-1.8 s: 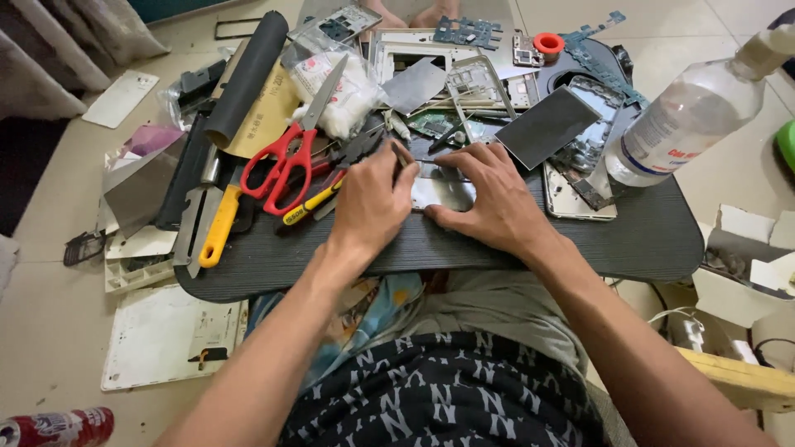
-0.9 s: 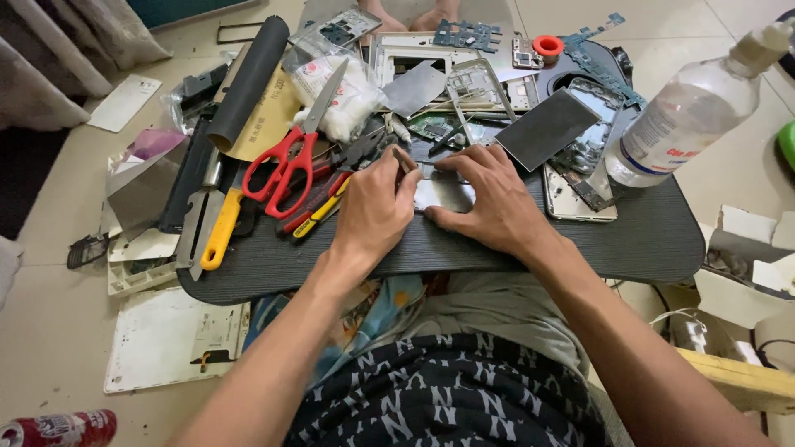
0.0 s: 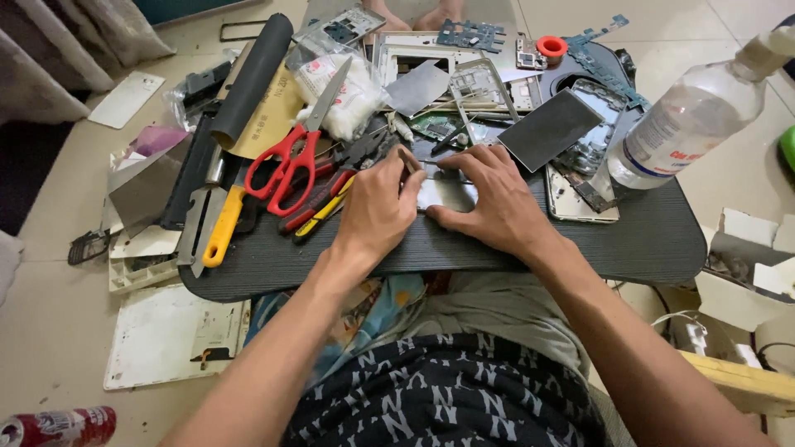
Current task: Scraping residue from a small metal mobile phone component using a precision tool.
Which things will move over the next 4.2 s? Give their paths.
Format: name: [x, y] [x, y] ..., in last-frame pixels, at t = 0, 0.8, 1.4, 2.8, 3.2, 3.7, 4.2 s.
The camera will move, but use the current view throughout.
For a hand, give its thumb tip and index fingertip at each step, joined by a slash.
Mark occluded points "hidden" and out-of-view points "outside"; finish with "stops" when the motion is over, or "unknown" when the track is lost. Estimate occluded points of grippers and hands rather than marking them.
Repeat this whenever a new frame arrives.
right hand: [432, 211]/[440, 166] [432, 212]/[440, 167] [431, 213]/[441, 166] [433, 207]/[455, 163] [437, 213]/[458, 169] stops

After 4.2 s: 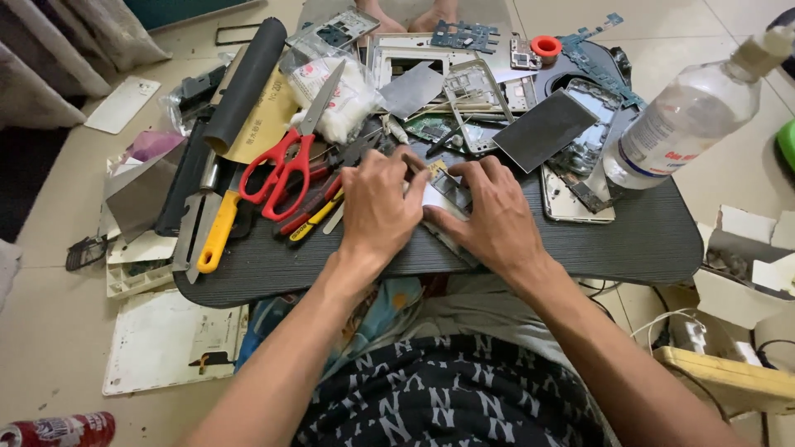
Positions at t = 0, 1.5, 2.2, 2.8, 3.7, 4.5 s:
thin metal scraping tool: [412, 163] [377, 158] [372, 160] [373, 161] [384, 166] [393, 168]
left hand: [426, 171]/[421, 172] [396, 160]/[392, 163] [394, 158]/[388, 157] [396, 159]/[390, 159] [406, 172]/[402, 181] [404, 177]/[406, 186]
right hand: [428, 208]/[453, 173] [436, 231]/[466, 186] [438, 209]/[473, 173] [438, 212]/[470, 175] [424, 217]/[441, 169] [416, 223]/[439, 170]

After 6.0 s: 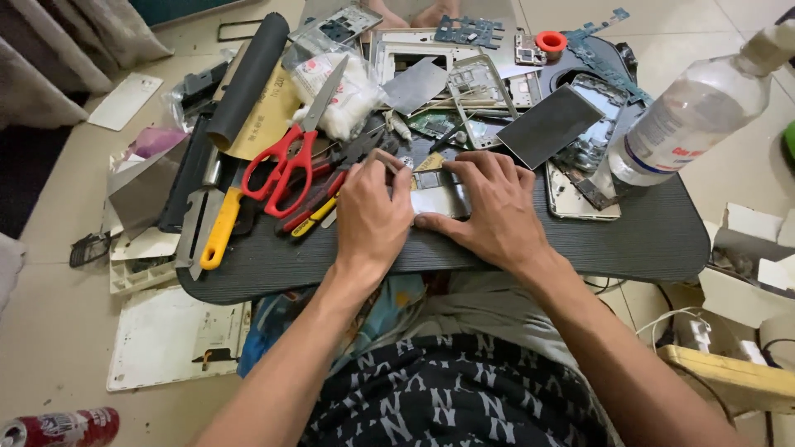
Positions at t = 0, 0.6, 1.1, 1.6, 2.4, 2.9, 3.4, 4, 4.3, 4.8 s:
thin metal scraping tool: [390, 163] [408, 165] [410, 161] [404, 162] [393, 165] [390, 181] [391, 179] [397, 177] stops
left hand: [405, 166]/[405, 177] [423, 170]/[420, 180] [423, 170]/[422, 179] [414, 175]/[410, 181] [409, 179]/[403, 176] [402, 204]/[400, 198] [409, 196]/[405, 195] [410, 197]/[408, 197] [408, 193]/[406, 195] [408, 189]/[406, 190]

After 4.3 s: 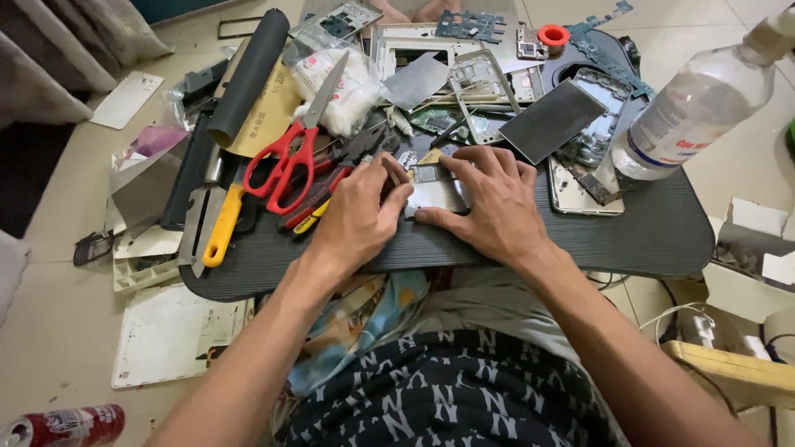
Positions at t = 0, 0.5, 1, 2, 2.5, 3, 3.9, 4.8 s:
silver metal phone plate: [439, 192] [438, 192] [462, 175] [452, 197] [451, 196] [451, 182] [455, 197] [459, 190]
thin metal scraping tool: [395, 170] [397, 167] [388, 179] [393, 188] [395, 191] [404, 190] [398, 204] [398, 204]
left hand: [407, 189]/[405, 191] [407, 185]/[405, 186] [412, 187]/[397, 188] [414, 193]/[393, 201] [413, 201]/[395, 200] [401, 183]/[396, 179] [352, 161]/[359, 161] [436, 176]/[432, 169]
right hand: [415, 214]/[440, 160] [416, 212]/[441, 159] [442, 196]/[487, 151] [469, 170]/[476, 158] [472, 174]/[478, 157] [471, 165]/[506, 124] [471, 167]/[475, 160] [435, 205]/[438, 162]

